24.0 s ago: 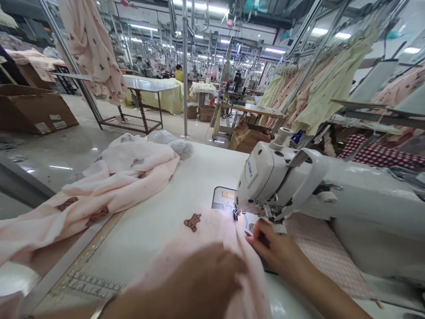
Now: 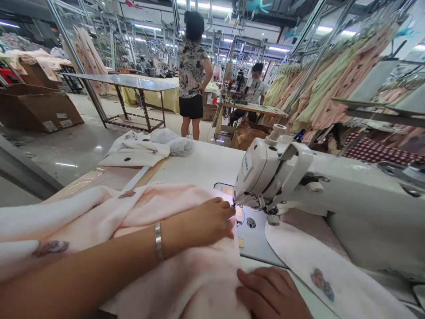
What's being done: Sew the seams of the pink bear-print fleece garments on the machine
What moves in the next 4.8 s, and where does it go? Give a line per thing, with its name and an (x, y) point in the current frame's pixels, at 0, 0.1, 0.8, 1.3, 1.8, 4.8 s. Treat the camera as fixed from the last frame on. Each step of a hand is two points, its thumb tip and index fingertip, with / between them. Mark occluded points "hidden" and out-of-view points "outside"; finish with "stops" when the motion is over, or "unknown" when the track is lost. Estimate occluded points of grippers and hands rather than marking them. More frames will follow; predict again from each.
pink bear-print fleece garment: (146, 235) (149, 234) (153, 224) (156, 217) (156, 192) (135, 260)
left hand: (236, 238)/(230, 233) (239, 256)/(235, 253) (237, 284)/(237, 253) (233, 276)/(235, 256) (231, 215)/(225, 216) (218, 221)/(222, 219)
right hand: (248, 296)/(240, 289) (252, 297)/(242, 291) (248, 281)/(235, 275) (248, 274)/(235, 266) (241, 225)/(235, 225) (251, 312)/(236, 290)

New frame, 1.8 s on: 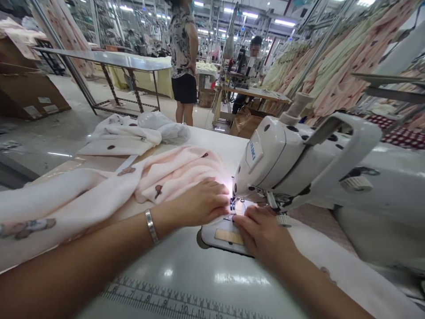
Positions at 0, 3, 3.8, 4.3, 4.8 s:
pink bear-print fleece garment: (143, 186) (115, 268) (128, 230) (138, 229) (149, 223)
left hand: (230, 211)/(223, 212) (215, 218)/(219, 216) (229, 249)/(233, 226) (224, 240)/(234, 243) (224, 204)/(228, 212)
right hand: (242, 222)/(234, 221) outside/(235, 297) (236, 258)/(231, 245) (236, 272)/(238, 278) (238, 230)/(235, 229)

